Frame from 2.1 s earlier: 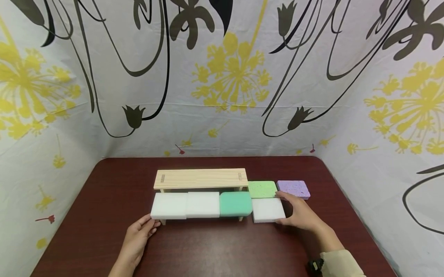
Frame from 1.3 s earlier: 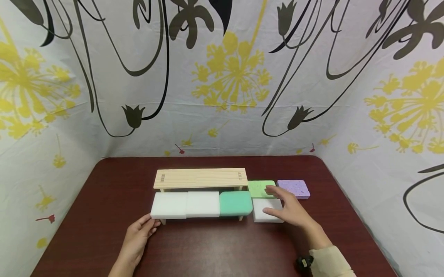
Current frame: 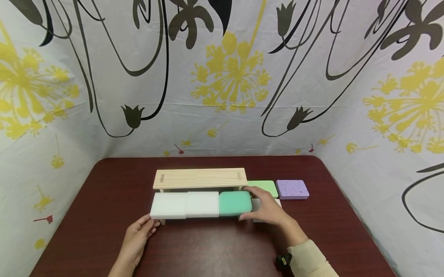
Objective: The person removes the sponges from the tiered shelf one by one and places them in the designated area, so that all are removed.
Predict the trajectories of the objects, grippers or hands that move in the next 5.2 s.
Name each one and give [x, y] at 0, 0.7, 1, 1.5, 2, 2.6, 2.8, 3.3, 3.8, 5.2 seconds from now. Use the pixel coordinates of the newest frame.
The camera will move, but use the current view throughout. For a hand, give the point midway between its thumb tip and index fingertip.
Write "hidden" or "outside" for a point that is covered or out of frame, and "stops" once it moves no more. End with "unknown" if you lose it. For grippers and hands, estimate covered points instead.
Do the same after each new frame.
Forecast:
teal sponge: [235, 203] [243, 202] [250, 202] [262, 201] [273, 202] [285, 201] [291, 201] [302, 203] [298, 209] [298, 209]
right hand: [244, 203] [252, 202] [259, 202] [272, 201] [282, 201] [295, 201] [301, 201] [312, 202] [310, 201] [280, 193]

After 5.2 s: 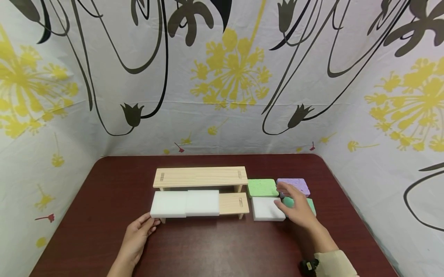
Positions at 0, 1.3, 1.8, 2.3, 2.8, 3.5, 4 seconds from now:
right hand: [280, 192] [253, 197] [245, 200] [235, 201] [227, 201] [218, 201] [219, 201]

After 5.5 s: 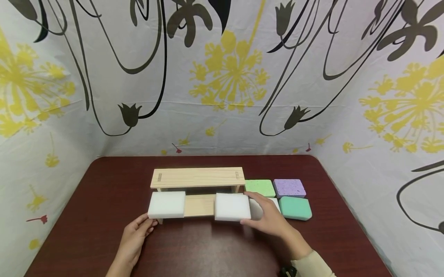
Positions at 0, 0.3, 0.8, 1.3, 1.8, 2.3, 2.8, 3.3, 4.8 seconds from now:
white sponge: [232, 207] [239, 210] [250, 213] [259, 218] [266, 223] [270, 229] [273, 235] [272, 239] [272, 239]
right hand: [246, 207] [252, 209] [263, 214] [273, 219] [280, 224] [283, 229] [286, 235] [283, 232] [231, 203]

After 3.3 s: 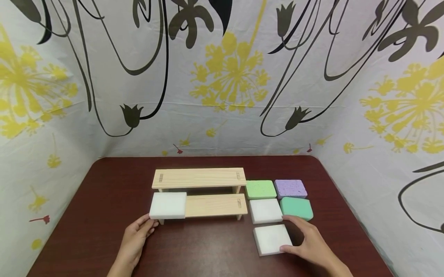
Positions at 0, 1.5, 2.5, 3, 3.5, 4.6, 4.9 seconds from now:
right hand: [284, 232] [232, 203] [214, 202] [206, 201] [199, 201] [184, 203] [182, 205]

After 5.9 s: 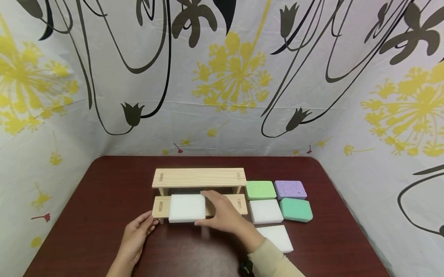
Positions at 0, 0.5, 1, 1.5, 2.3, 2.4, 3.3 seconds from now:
white sponge: [187, 208] [200, 208] [216, 209] [234, 209] [257, 213] [260, 214] [279, 219]
right hand: [201, 207] [214, 207] [229, 209] [246, 209] [270, 214] [273, 215] [292, 219]

